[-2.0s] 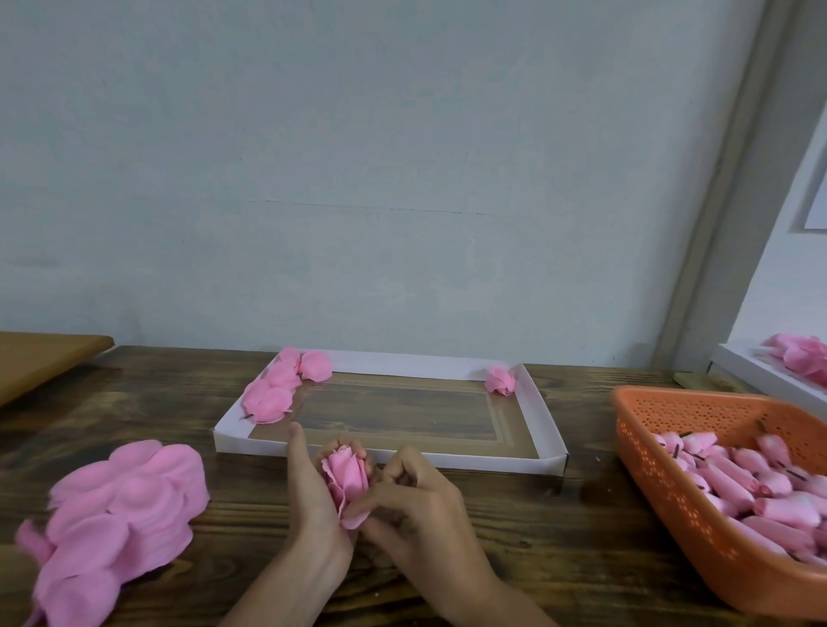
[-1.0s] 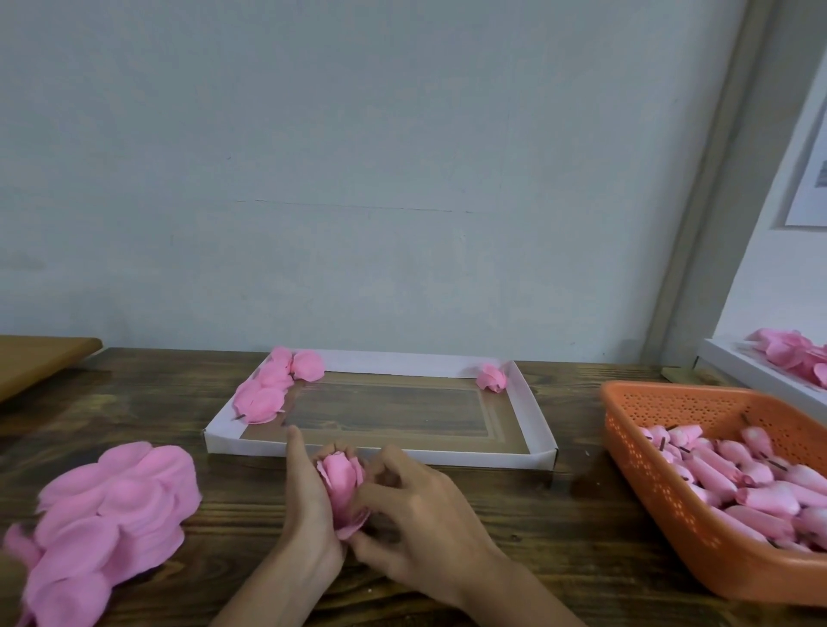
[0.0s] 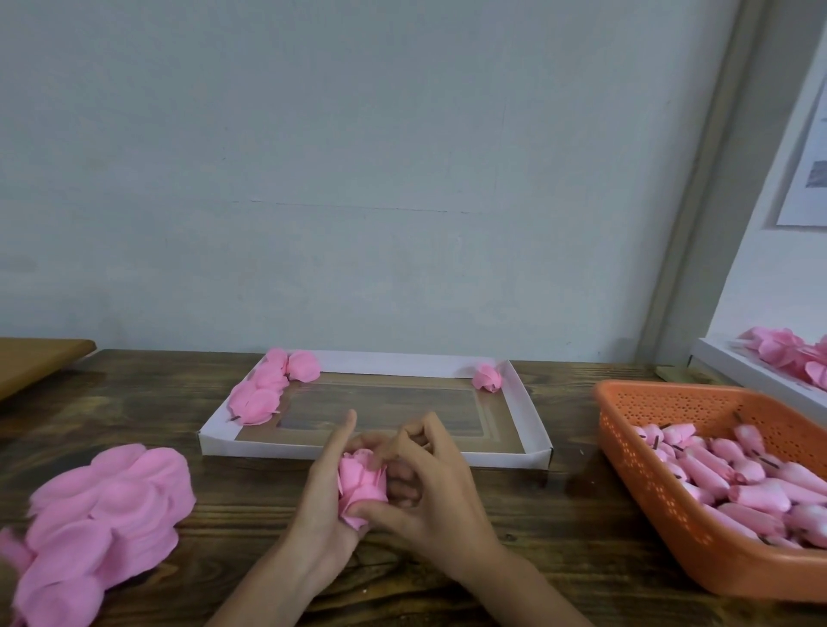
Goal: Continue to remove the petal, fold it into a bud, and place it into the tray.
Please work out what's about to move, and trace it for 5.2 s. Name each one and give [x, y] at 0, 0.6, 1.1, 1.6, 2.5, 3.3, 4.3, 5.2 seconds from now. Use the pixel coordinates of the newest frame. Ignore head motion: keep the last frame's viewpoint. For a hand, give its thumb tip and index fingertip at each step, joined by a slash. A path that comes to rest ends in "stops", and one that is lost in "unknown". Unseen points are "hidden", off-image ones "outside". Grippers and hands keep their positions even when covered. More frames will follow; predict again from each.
pink foam rose: [360, 486] [368, 484] [363, 483] [357, 485] [369, 487] [390, 488] [396, 471] [345, 456]
left hand: [363, 415]/[397, 445] [384, 508]/[412, 444] [374, 486]/[406, 446] [375, 453]/[393, 446] [378, 422]/[404, 447] [399, 570]/[425, 427] [430, 502]/[420, 458] [407, 462]/[378, 464]
right hand: [348, 506]/[369, 458] [355, 506]/[390, 478] [389, 506]/[389, 494] [369, 502]/[369, 456] [362, 493]/[375, 481] [385, 495]/[385, 449] [392, 483]/[404, 433] [391, 458]/[391, 444]

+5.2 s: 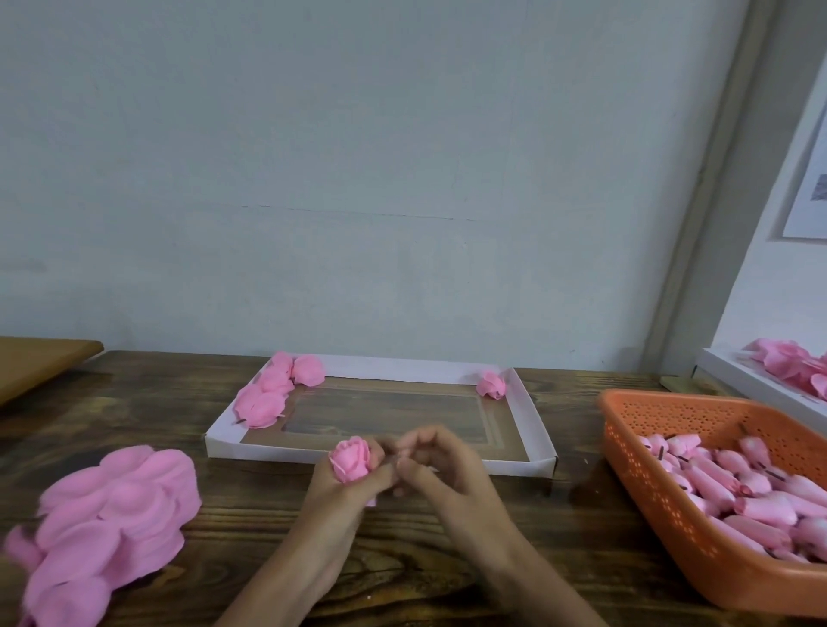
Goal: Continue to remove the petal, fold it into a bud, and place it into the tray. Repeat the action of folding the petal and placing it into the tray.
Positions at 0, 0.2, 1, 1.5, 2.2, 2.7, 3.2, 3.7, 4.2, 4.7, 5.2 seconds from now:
pink foam rose: [351, 462] [350, 463] [349, 471] [356, 476] [343, 472] [351, 468] [348, 481] [377, 453] [485, 387] [502, 398] [502, 398]
pink five-lobed petal cutout: [66, 569] [66, 569] [66, 569] [66, 569] [66, 569] [66, 569] [66, 569] [66, 569] [66, 569] [66, 569] [51, 510]
left hand: [413, 468]/[384, 470] [398, 443]/[405, 437] [405, 450]/[401, 477] [403, 449]/[389, 489] [365, 418]/[355, 464] [399, 455]/[382, 474] [382, 437]/[398, 451] [344, 414]/[389, 427] [393, 445]/[398, 447] [398, 469]/[395, 478] [398, 466]/[396, 475]
right hand: [397, 464]/[397, 450] [358, 500]/[370, 450] [363, 469]/[348, 488] [362, 465]/[337, 486] [365, 478]/[361, 513] [388, 493]/[373, 452] [355, 492]/[379, 445] [375, 463]/[392, 449] [494, 402]/[502, 391] [297, 367]/[308, 356] [106, 516]/[93, 488]

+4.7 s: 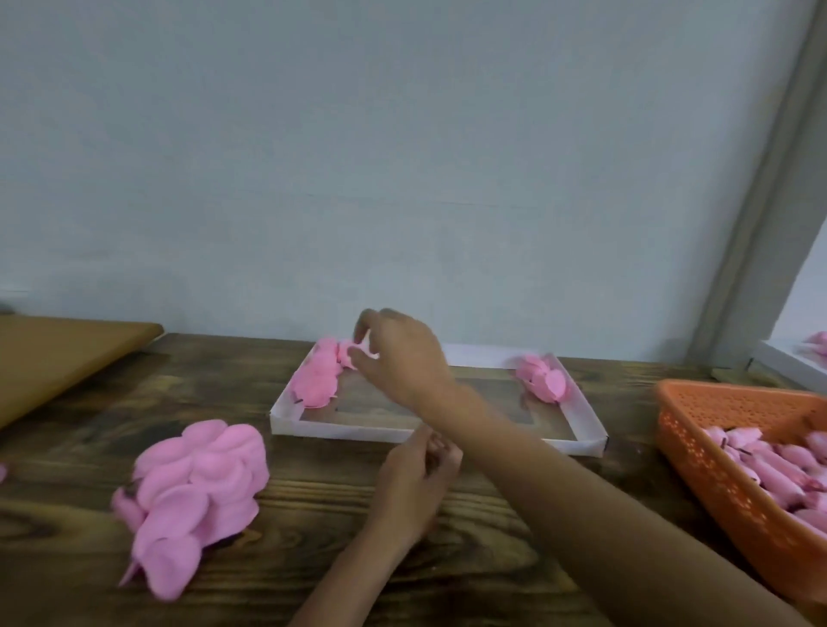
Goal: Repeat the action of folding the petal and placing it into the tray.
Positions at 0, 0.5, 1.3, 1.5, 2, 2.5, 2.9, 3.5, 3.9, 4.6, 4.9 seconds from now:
pink five-lobed petal cutout: [165, 533] [155, 474] [173, 404] [366, 384] [451, 452] [458, 419] [440, 459] [443, 476] [445, 472] [437, 470] [431, 461]
pink foam bud core: hidden hidden hidden hidden hidden hidden hidden hidden hidden [730, 331] [482, 402]
left hand: [455, 451]/[452, 459] [456, 448]/[454, 457] [452, 448]/[449, 444] [427, 431]/[431, 418] [439, 437]/[428, 412] [419, 415]/[426, 422] [434, 436]/[444, 422] [452, 451]/[440, 436] [445, 438]/[432, 427] [447, 438]/[424, 424] [427, 442]/[421, 424]
right hand: [357, 350]/[366, 340] [194, 483]/[183, 456] [219, 388]/[201, 384] [378, 373]/[365, 376] [446, 431]/[441, 444] [461, 421]/[461, 411] [441, 461]/[426, 451] [747, 413]/[738, 413] [730, 455]/[709, 442] [700, 338]/[713, 326] [479, 394]/[478, 402]

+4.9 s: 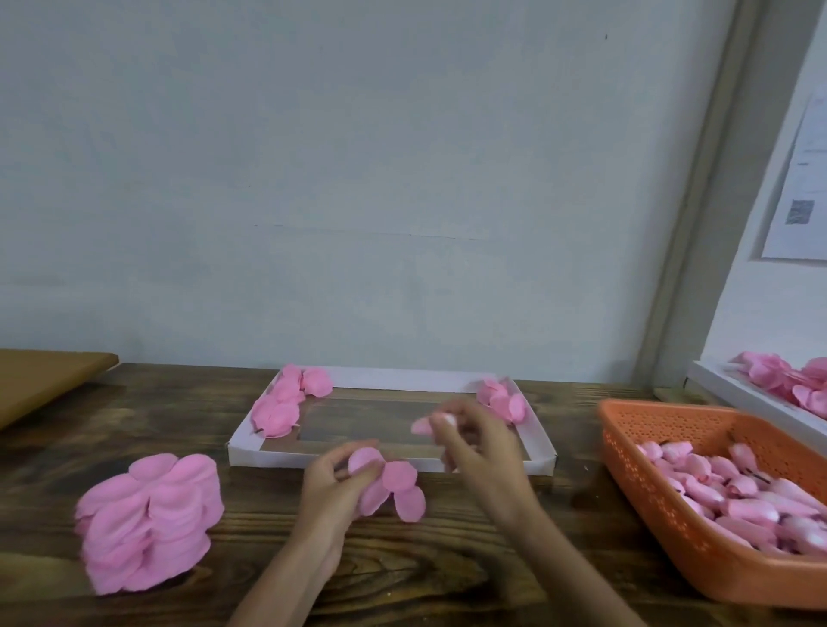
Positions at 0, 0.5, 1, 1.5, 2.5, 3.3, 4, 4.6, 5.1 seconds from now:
pink five-lobed petal cutout: [386, 483] [393, 480] [389, 483] [388, 481] [395, 476] [402, 485] [418, 510] [410, 493] [403, 495]
pink foam bud core: [433, 424] [432, 454] [429, 451] [425, 463] [426, 458] [423, 469] [436, 467] [418, 453] [413, 463]
left hand: [384, 465]/[379, 448] [404, 481]/[388, 454] [398, 469]/[390, 467] [404, 462]/[399, 465] [394, 455]/[398, 473] [410, 458]/[424, 464] [432, 475]/[440, 457] [429, 479]/[407, 448] [389, 464]/[384, 448]
right hand: [430, 417]/[429, 425] [431, 466]/[444, 450] [420, 469]/[426, 433] [413, 481]/[416, 457] [415, 474]/[417, 451] [411, 487]/[416, 461] [413, 479]/[430, 465] [412, 464]/[411, 449] [407, 474]/[406, 457]

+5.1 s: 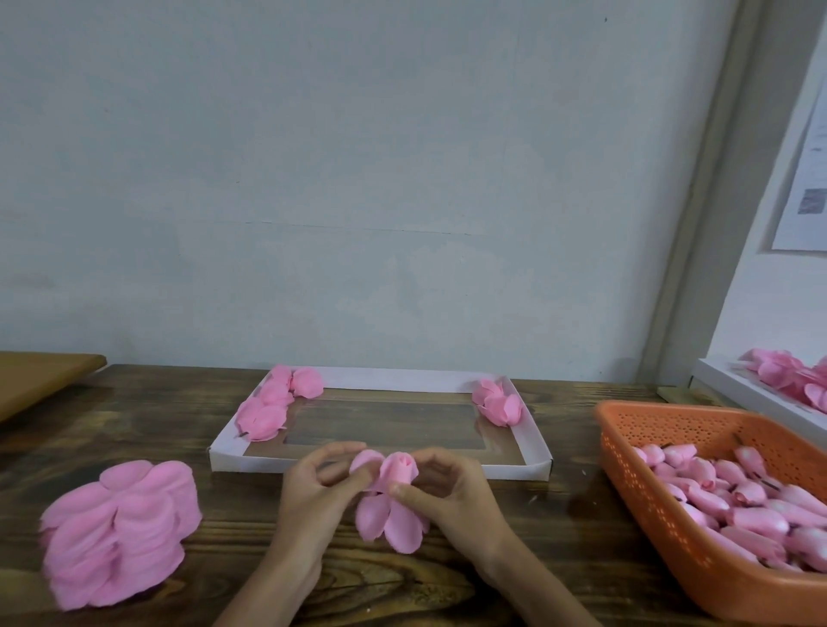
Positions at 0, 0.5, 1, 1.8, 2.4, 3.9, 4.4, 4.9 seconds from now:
pink five-lobed petal cutout: [388, 505] [393, 512] [409, 496] [398, 511] [404, 482] [381, 531] [365, 517] [351, 504]
pink foam bud core: [399, 471] [401, 473] [424, 456] [409, 475] [427, 463] [385, 490] [369, 484] [355, 479]
left hand: [375, 472]/[369, 455] [386, 462]/[394, 459] [404, 482]/[386, 458] [390, 461]/[398, 457] [394, 470]/[393, 463] unknown
right hand: [390, 484]/[391, 465] [381, 496]/[401, 458] [406, 468]/[412, 449] [383, 493]/[400, 472] [403, 476]/[409, 462] [360, 516]/[393, 480] [357, 504]/[364, 481] [353, 523]/[351, 519]

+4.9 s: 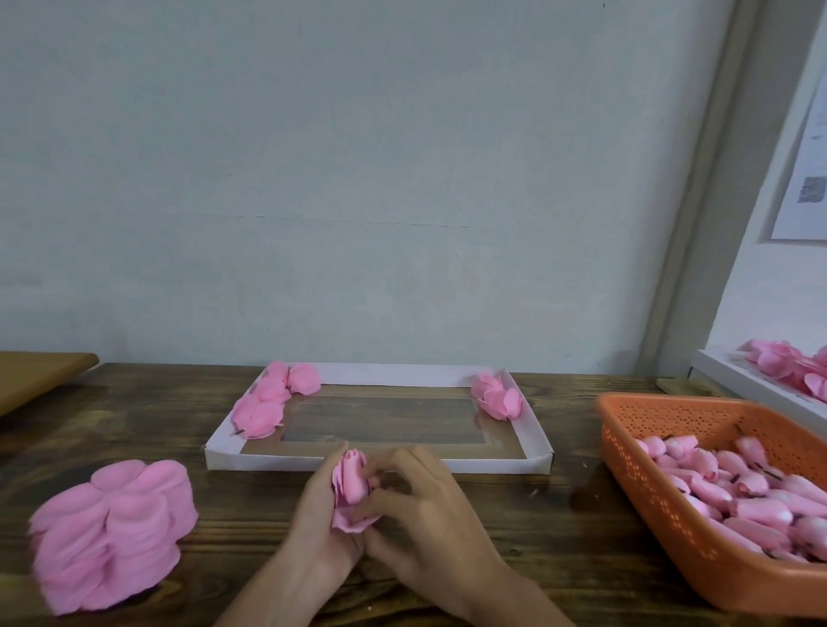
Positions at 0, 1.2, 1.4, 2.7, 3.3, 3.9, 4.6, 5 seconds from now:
pink five-lobed petal cutout: [350, 502] [375, 482] [378, 482] [375, 478] [369, 482] [367, 471] [382, 491] [380, 489]
pink foam bud core: [354, 476] [371, 460] [373, 459] hidden hidden hidden [381, 483] [378, 480]
left hand: [351, 453]/[375, 471] [345, 425]/[408, 449] [382, 426]/[415, 454] [371, 430]/[384, 481] [377, 426]/[392, 463] [371, 434]/[400, 454] [427, 495]/[433, 483] [415, 505]/[419, 502]
right hand: [352, 520]/[350, 517] [361, 487]/[373, 485] [371, 484]/[382, 473] [395, 494]/[393, 481] [386, 490]/[384, 465] [378, 481]/[380, 478] [371, 489]/[371, 468] [370, 494]/[377, 476]

